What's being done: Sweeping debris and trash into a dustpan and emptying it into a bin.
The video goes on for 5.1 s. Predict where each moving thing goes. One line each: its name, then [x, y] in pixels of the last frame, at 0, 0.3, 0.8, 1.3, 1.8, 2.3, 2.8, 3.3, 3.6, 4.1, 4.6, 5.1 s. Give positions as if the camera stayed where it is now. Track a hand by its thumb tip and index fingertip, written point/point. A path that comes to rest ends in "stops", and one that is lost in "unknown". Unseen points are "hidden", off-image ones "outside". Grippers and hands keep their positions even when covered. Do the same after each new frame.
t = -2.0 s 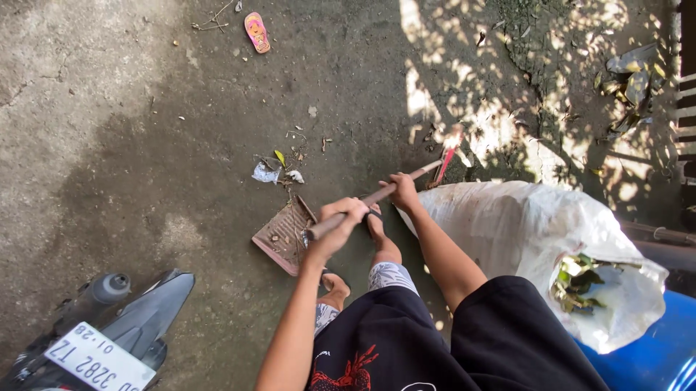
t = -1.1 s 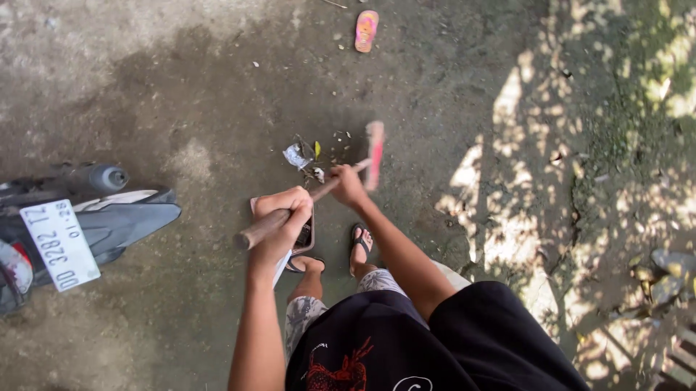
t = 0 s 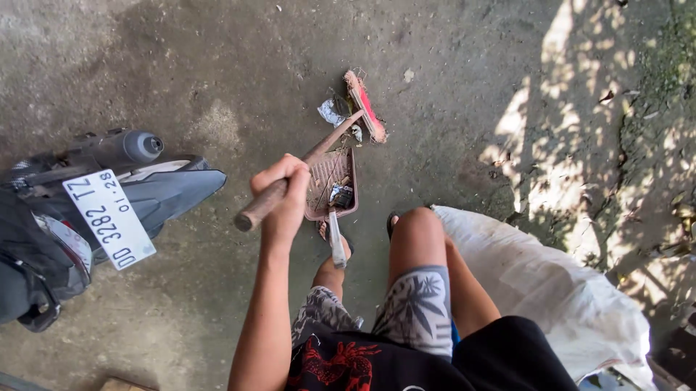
red broom with wooden handle: [326, 143] [332, 154] [327, 161] [332, 163] [353, 167] [368, 151] [413, 142] [406, 143] [382, 203] [400, 158] [391, 176] [369, 225]
clump of wrappers, leaves and debris: [335, 113] [335, 113] [335, 113] [335, 113] [335, 113] [356, 110] [347, 152] stops
left hand: [307, 165]/[300, 182] [306, 170]/[304, 183] [305, 175]/[300, 192] [318, 179]/[306, 197] [344, 208]/[330, 221] [374, 174]/[368, 194] [420, 206]/[421, 205] [419, 218]/[425, 220] [400, 268]/[406, 274] [420, 230]/[426, 236] [405, 267]/[408, 266] [382, 283]/[386, 290]
right hand: [415, 204]/[404, 212] [416, 211]/[408, 215] [422, 154]/[407, 151] [364, 156]/[363, 132] [335, 161]/[352, 164] [344, 145]/[356, 149] [383, 164]/[392, 154] [383, 172]/[387, 163] [368, 218]/[368, 212] [377, 184]/[385, 176] [369, 198]/[368, 196] [347, 224]/[361, 213]

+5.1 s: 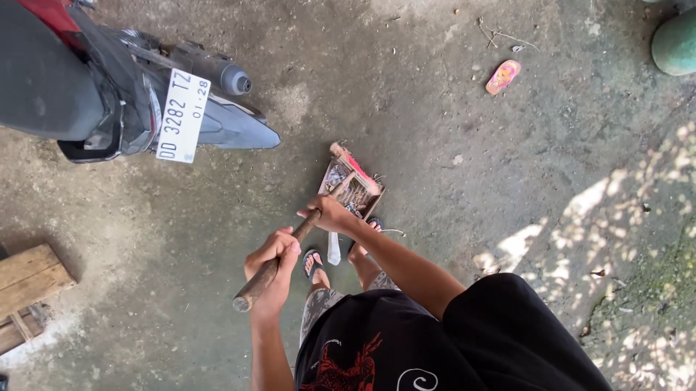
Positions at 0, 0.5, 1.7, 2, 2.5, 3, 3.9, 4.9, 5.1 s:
red broom with wooden handle: [316, 215] [336, 208] [394, 181] [390, 197] [394, 208] [409, 195] [391, 227] [395, 208] [371, 240]
pink dustpan with white handle: [350, 193] [350, 193] [339, 164] [339, 166] [344, 171] [352, 167] [340, 177] [325, 189] [323, 191]
clump of wrappers, leaves and debris: [339, 177] [339, 177] [342, 148] [342, 153] [342, 160] [348, 156] [335, 184] [320, 183] [314, 192]
left hand: [295, 243]/[294, 252] [350, 265]/[335, 262] [331, 204]/[329, 205] [325, 204]/[324, 206] [327, 207]/[325, 210] [328, 207]/[328, 210] [321, 212]/[321, 215] [293, 233]/[292, 236] [290, 231]/[289, 235]
right hand: [303, 216]/[318, 216] [324, 194]/[324, 182] [395, 192]/[398, 186] [402, 220]/[399, 205] [402, 228]/[403, 217] [408, 210]/[412, 202] [397, 239]/[395, 229] [394, 220]/[399, 212] [370, 249]/[370, 244]

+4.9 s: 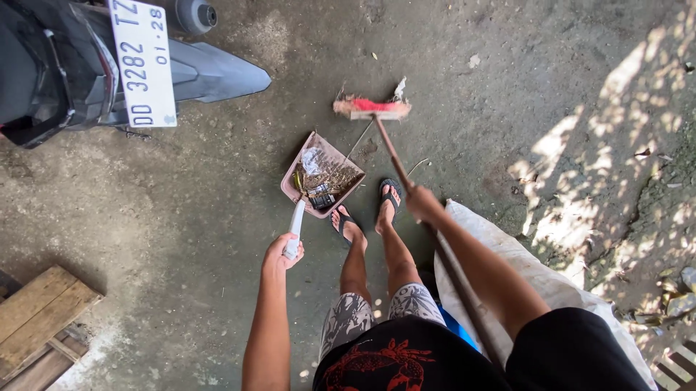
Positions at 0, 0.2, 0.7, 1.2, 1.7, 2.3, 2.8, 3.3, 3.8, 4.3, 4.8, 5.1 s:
red broom with wooden handle: [405, 180] [386, 224] [404, 198] [416, 206] [429, 240] [430, 235] [447, 198] [398, 245] [424, 194] [423, 196] [405, 223] [407, 196]
pink dustpan with white handle: [321, 178] [319, 180] [319, 179] [321, 179] [349, 177] [348, 176] [349, 174] [344, 178] [349, 173] [334, 163] [328, 162] [329, 156]
clump of wrappers, leaves and debris: [313, 168] [308, 180] [310, 188] [313, 189] [338, 181] [337, 181] [341, 183] [337, 186] [340, 182] [328, 175] [324, 172] [322, 167]
left hand: [298, 234]/[298, 236] [295, 233]/[295, 235] [294, 233]/[296, 237] [294, 232]/[294, 236] [319, 220]/[315, 218] [319, 215]/[316, 216] [324, 224]/[321, 225] [321, 223]/[319, 224] [323, 222]/[322, 224] [315, 209]/[314, 212] [308, 206]/[309, 209] [312, 198]/[311, 200]
right hand: [406, 195]/[409, 184] [387, 235]/[386, 227] [407, 215]/[407, 202] [424, 235]/[426, 216] [428, 251]/[425, 253] [427, 263]/[432, 248] [450, 216]/[454, 201] [407, 255]/[404, 244] [423, 209]/[425, 194] [427, 220]/[428, 201] [415, 237]/[413, 224] [412, 222]/[414, 201]

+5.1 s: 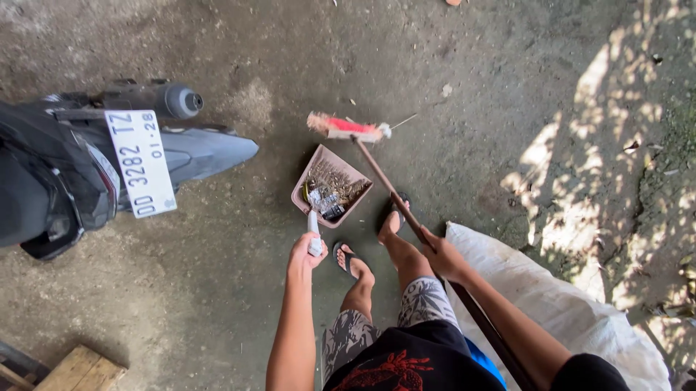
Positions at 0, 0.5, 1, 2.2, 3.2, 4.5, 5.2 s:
red broom with wooden handle: [412, 220] [398, 201] [428, 178] [456, 191] [517, 194] [519, 221] [515, 234]
pink dustpan with white handle: [329, 188] [331, 178] [342, 167] [403, 157] [390, 198] [411, 187] [411, 186]
clump of wrappers, leaves and debris: [324, 200] [327, 188] [337, 178] [395, 161] [381, 202] [404, 197] [404, 195]
left hand: [318, 232]/[316, 233] [323, 232]/[325, 236] [334, 230]/[332, 232] [388, 184]/[390, 188] [363, 227]/[340, 224] [391, 226]/[389, 229] [387, 223]/[383, 228]
right hand: [421, 246]/[420, 225] [401, 213]/[398, 206] [436, 199]/[435, 182] [463, 217]/[461, 201] [542, 220]/[526, 201] [534, 242]/[525, 225] [527, 249]/[519, 230]

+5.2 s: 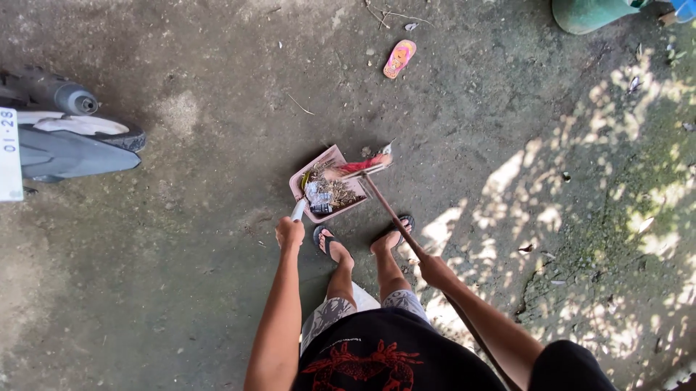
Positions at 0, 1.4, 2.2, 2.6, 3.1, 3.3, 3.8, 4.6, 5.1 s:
red broom with wooden handle: [414, 245] [399, 174] [548, 146] [623, 133] outside outside outside outside outside
pink dustpan with white handle: [326, 186] [313, 181] [399, 71] outside outside outside outside outside outside
clump of wrappers, leaves and debris: [319, 193] [304, 189] [392, 81] outside outside outside outside hidden hidden
left hand: [297, 217]/[294, 222] [294, 222]/[292, 223] [366, 148]/[365, 149] [464, 53]/[461, 52] outside outside outside outside outside
right hand: [421, 260]/[418, 243] [406, 199]/[408, 181] [541, 172]/[548, 158] [611, 161]/[620, 150] outside outside outside outside outside

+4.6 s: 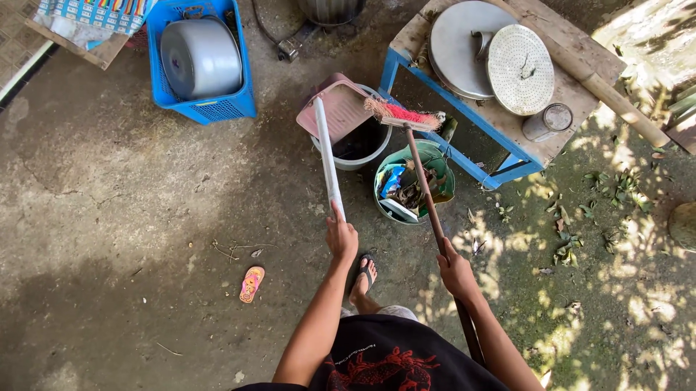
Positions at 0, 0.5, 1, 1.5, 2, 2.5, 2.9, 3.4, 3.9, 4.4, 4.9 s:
red broom with wooden handle: [434, 220] [430, 226] [379, 201] [216, 281] [132, 369] [179, 269] [123, 307] [163, 276] [167, 278] [62, 381] [189, 289]
pink dustpan with white handle: [332, 112] [353, 120] [254, 164] [125, 373] outside outside outside outside outside outside outside
left hand: [346, 224]/[329, 199] [344, 212]/[329, 197] [255, 273]/[262, 267] outside outside outside outside outside outside outside outside
right hand: [438, 257]/[446, 237] [431, 262]/[442, 242] [387, 237]/[392, 214] [236, 288]/[227, 274] [136, 363]/[136, 356] [184, 264]/[184, 263] [136, 303]/[138, 300] [180, 265]/[171, 262] [188, 267]/[180, 262] [77, 369]/[75, 364] [208, 280]/[202, 273]

